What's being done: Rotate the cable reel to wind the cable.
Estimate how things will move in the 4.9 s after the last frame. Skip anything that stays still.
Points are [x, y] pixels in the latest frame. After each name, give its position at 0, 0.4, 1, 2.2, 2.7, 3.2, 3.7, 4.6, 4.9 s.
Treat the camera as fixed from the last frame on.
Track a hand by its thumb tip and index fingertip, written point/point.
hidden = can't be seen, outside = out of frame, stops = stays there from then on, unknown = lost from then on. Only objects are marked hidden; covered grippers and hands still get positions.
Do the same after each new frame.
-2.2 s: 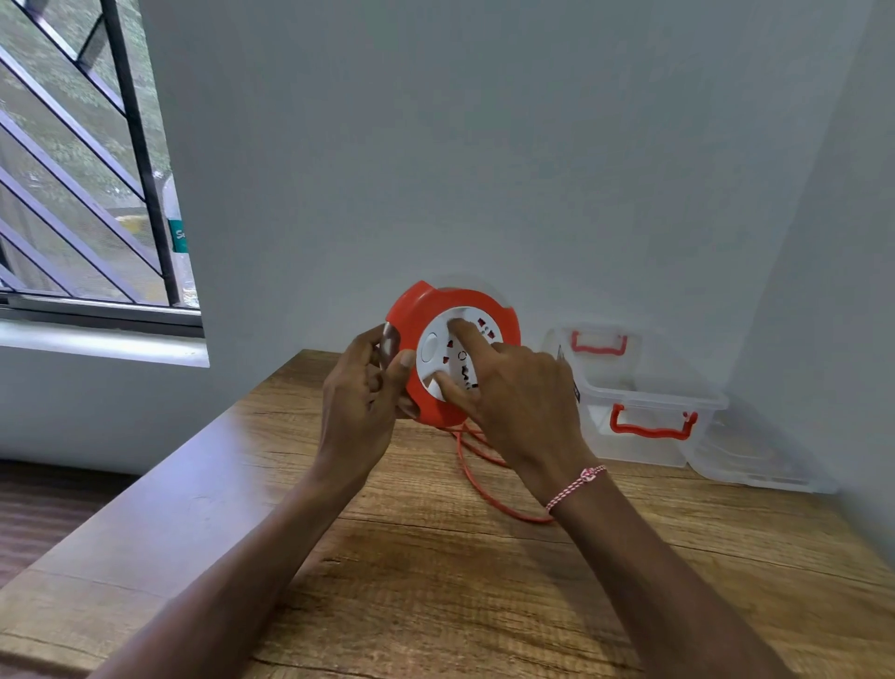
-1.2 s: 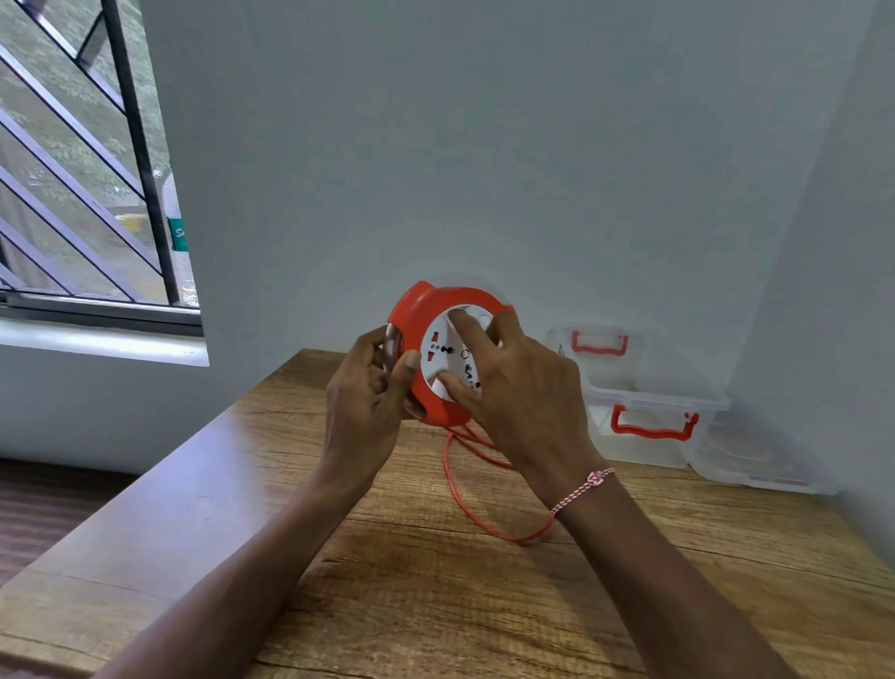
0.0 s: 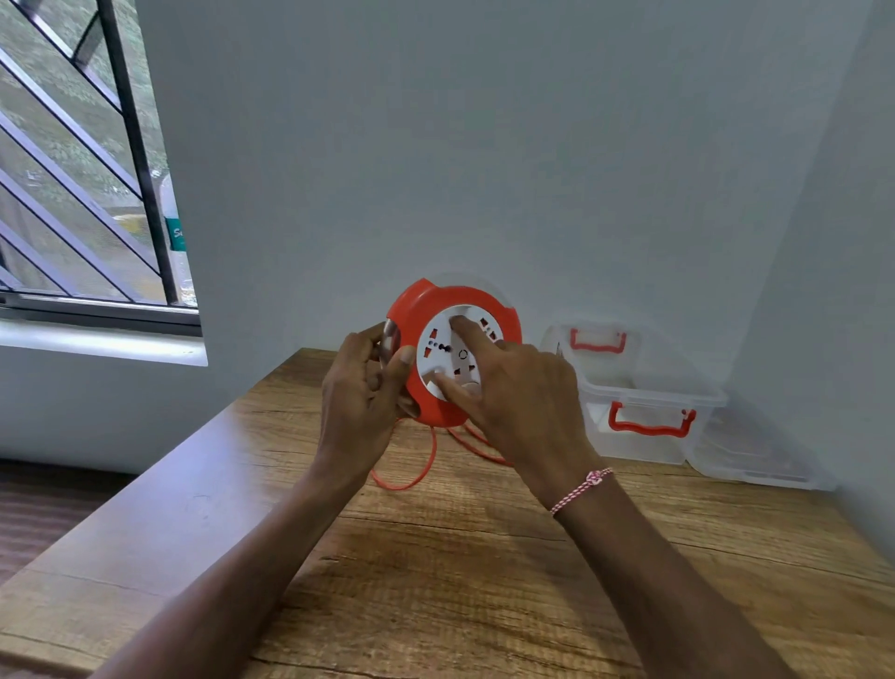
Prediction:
left hand: [401, 346]/[394, 327] [423, 357]/[409, 333] [392, 349]/[381, 329] [421, 361]/[407, 342] [401, 349]/[388, 332] [419, 359]/[407, 337] [396, 347]/[385, 326] [395, 346]/[386, 333] [401, 350]/[391, 333]
right hand: [431, 372]/[462, 314] [474, 334]/[469, 359] [477, 384]/[449, 323] [466, 338]/[474, 356] [429, 380]/[452, 319] [469, 339]/[472, 366] [440, 371]/[464, 313] [458, 352]/[488, 325] [440, 381]/[450, 317]

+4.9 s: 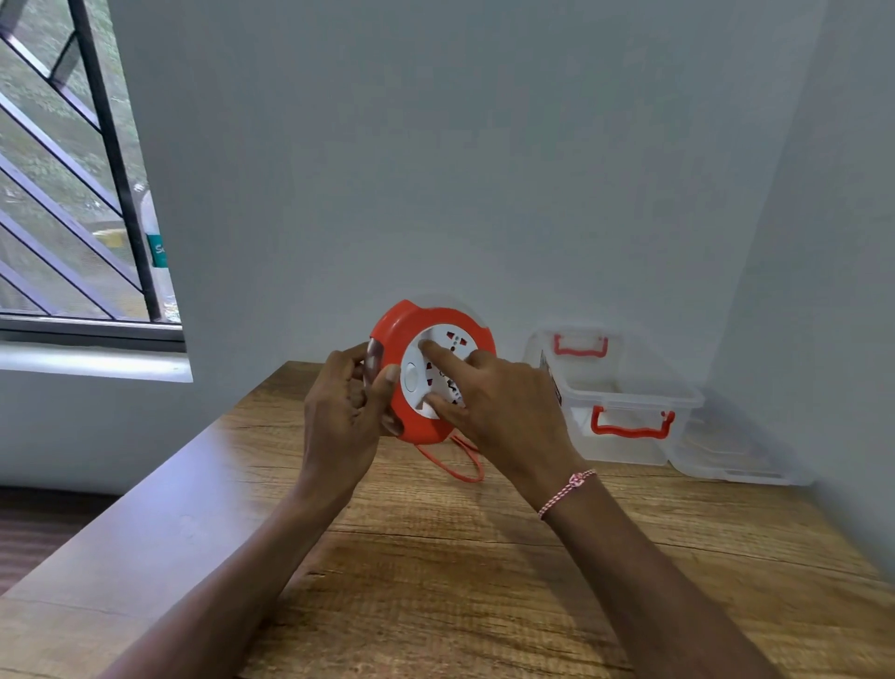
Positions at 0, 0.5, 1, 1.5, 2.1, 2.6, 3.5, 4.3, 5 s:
red and white cable reel: [432, 370] [441, 374] [431, 365] [439, 374] [422, 362] [436, 373] [419, 357] [422, 358] [436, 367]
right hand: [423, 391]/[431, 328] [448, 349]/[447, 378] [424, 387]/[442, 327] [424, 368]/[465, 346] [421, 384]/[450, 337] [416, 394]/[441, 335] [417, 388]/[433, 327] [437, 357]/[463, 345] [420, 360]/[464, 338]

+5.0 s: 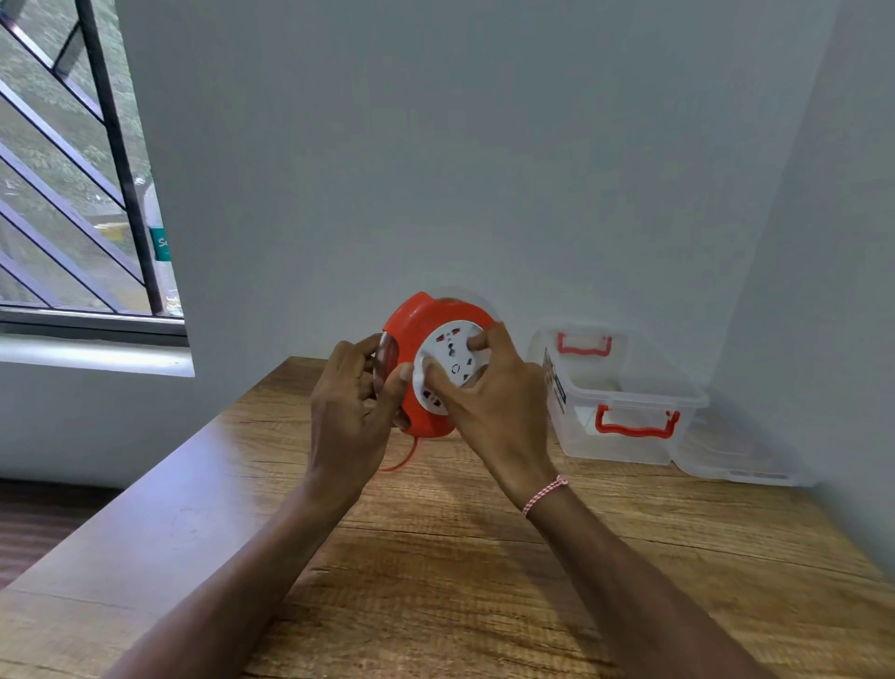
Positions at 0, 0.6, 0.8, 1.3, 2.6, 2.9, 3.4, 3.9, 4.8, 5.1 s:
red and white cable reel: [442, 364] [425, 353] [433, 359] [449, 367] [443, 365] [445, 365] [446, 368] [441, 364] [393, 324] [401, 326]
left hand: [396, 359]/[384, 342] [376, 351]/[364, 332] [386, 356]/[375, 335] [412, 366]/[397, 345] [400, 362]/[388, 344] [404, 362]/[392, 345] [408, 364]/[394, 348] [398, 358]/[387, 345] [340, 348]/[366, 339] [355, 356]/[375, 344]
right hand: [425, 356]/[470, 335] [422, 382]/[451, 327] [424, 384]/[445, 322] [457, 342]/[452, 372] [423, 359]/[466, 329] [433, 347]/[471, 342] [442, 343]/[470, 354] [442, 345]/[465, 345] [465, 346]/[488, 336] [419, 413]/[432, 386]

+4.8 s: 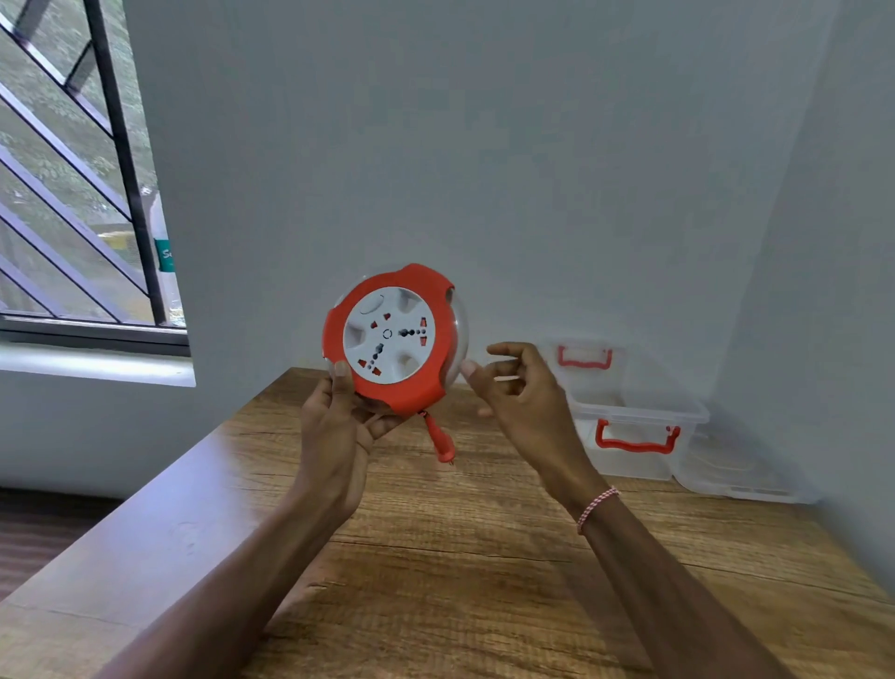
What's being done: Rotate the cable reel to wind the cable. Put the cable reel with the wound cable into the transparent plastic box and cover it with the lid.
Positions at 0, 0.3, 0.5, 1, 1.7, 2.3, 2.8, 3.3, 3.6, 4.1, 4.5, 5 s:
red and white cable reel: [393, 337] [402, 339] [402, 342] [423, 374] [455, 354] [458, 328] [428, 335] [438, 314] [428, 318] [431, 390] [444, 449] [437, 461]
transparent plastic box with red handles: [618, 410] [618, 410] [618, 410] [618, 410] [612, 385] [558, 401] [455, 443] [444, 400] stops
left hand: [340, 361]/[367, 352] [355, 370]/[375, 357] [362, 371]/[373, 356] [375, 395]/[385, 385] [415, 355]/[427, 352] [414, 317]/[423, 322] [380, 324]/[390, 325] [388, 304]/[400, 309] [381, 310]/[390, 314] [390, 389]/[380, 363] [397, 425]/[385, 422] [388, 430]/[387, 424]
right hand: [465, 361]/[487, 350] [419, 427]/[432, 400] [444, 420]/[458, 398] [457, 424]/[471, 403] [613, 384]/[634, 420] [598, 417]/[622, 410] [537, 389]/[543, 386] [511, 319]/[459, 370] [485, 289]/[478, 339] [467, 385]/[483, 381] [486, 443]/[493, 421] [496, 449]/[482, 421]

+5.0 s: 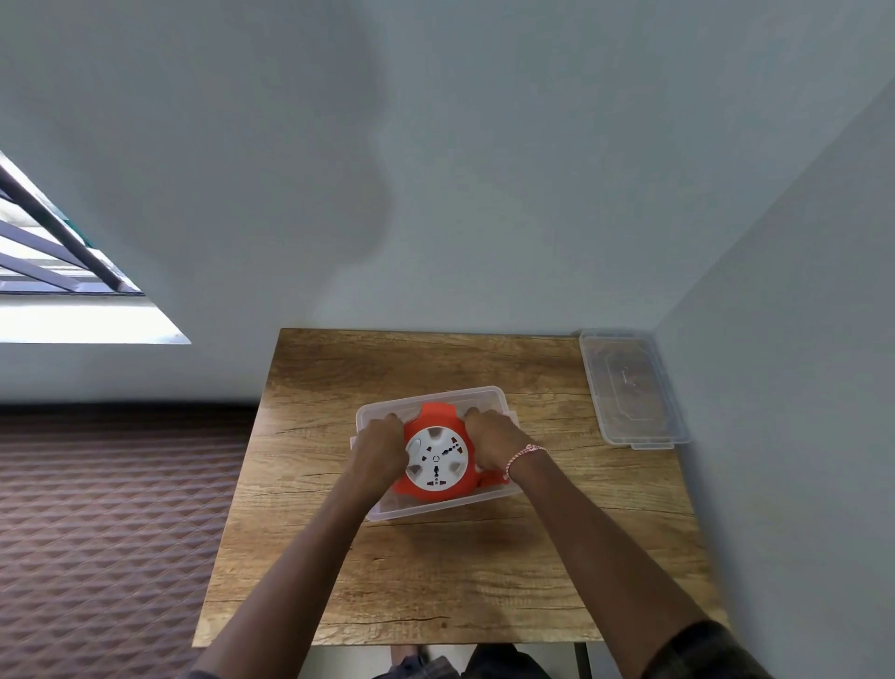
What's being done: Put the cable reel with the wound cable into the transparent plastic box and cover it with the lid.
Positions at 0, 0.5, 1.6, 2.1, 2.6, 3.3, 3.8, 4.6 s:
transparent plastic lid: [632, 389] [629, 386] [571, 359] [439, 422] [442, 440] [438, 444] stops
left hand: [399, 447]/[396, 435] [431, 384]/[437, 381] [506, 313]/[531, 345] [382, 386]/[391, 388] [359, 436]/[371, 417] [353, 455]/[362, 410] [359, 444]/[365, 410] [364, 451]/[366, 447]
right hand: [480, 460]/[468, 421] [616, 423]/[610, 422] [636, 413]/[641, 399] [546, 405]/[535, 388] [515, 432]/[521, 410] [510, 430]/[517, 446] [505, 431]/[514, 446] [501, 438]/[516, 436]

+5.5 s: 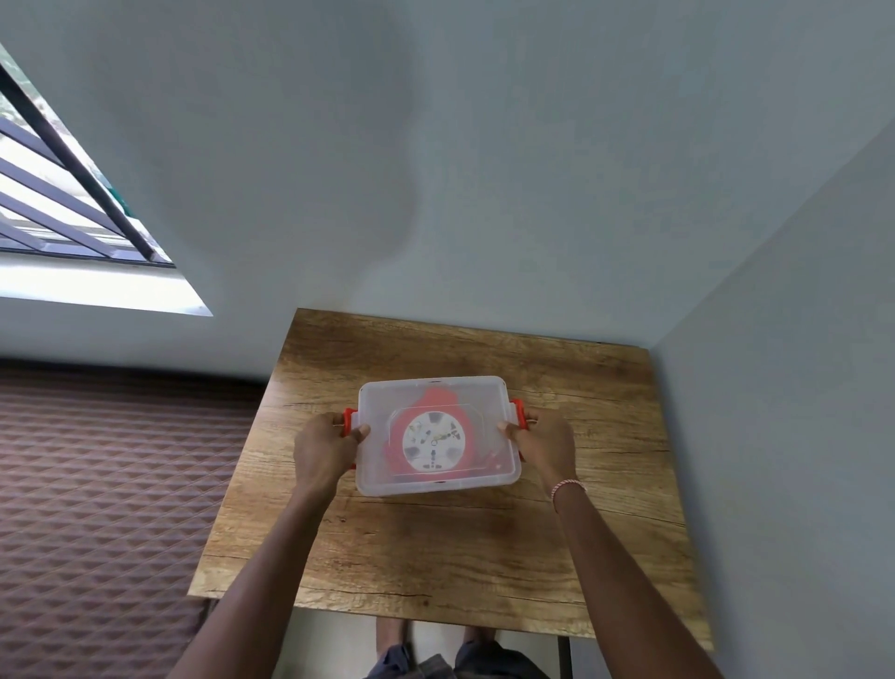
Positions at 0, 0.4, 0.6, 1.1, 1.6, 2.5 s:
red and white cable reel: [434, 440] [434, 440] [434, 440] [433, 441] [411, 385] [404, 336]
transparent plastic box with red handles: [436, 437] [436, 437] [436, 438] [436, 437] [413, 381] [403, 330]
transparent plastic lid: [436, 434] [436, 434] [436, 435] [436, 434] [413, 376] [404, 324]
left hand: [366, 427]/[357, 424] [364, 428]/[365, 434] [362, 435]/[367, 439] [363, 453]/[357, 446] [340, 377]/[348, 383] [340, 326]/[346, 336]
right hand: [498, 424]/[507, 416] [500, 422]/[502, 432] [500, 421]/[505, 432] [499, 444]/[503, 433] [468, 392]/[486, 366] [455, 340]/[465, 324]

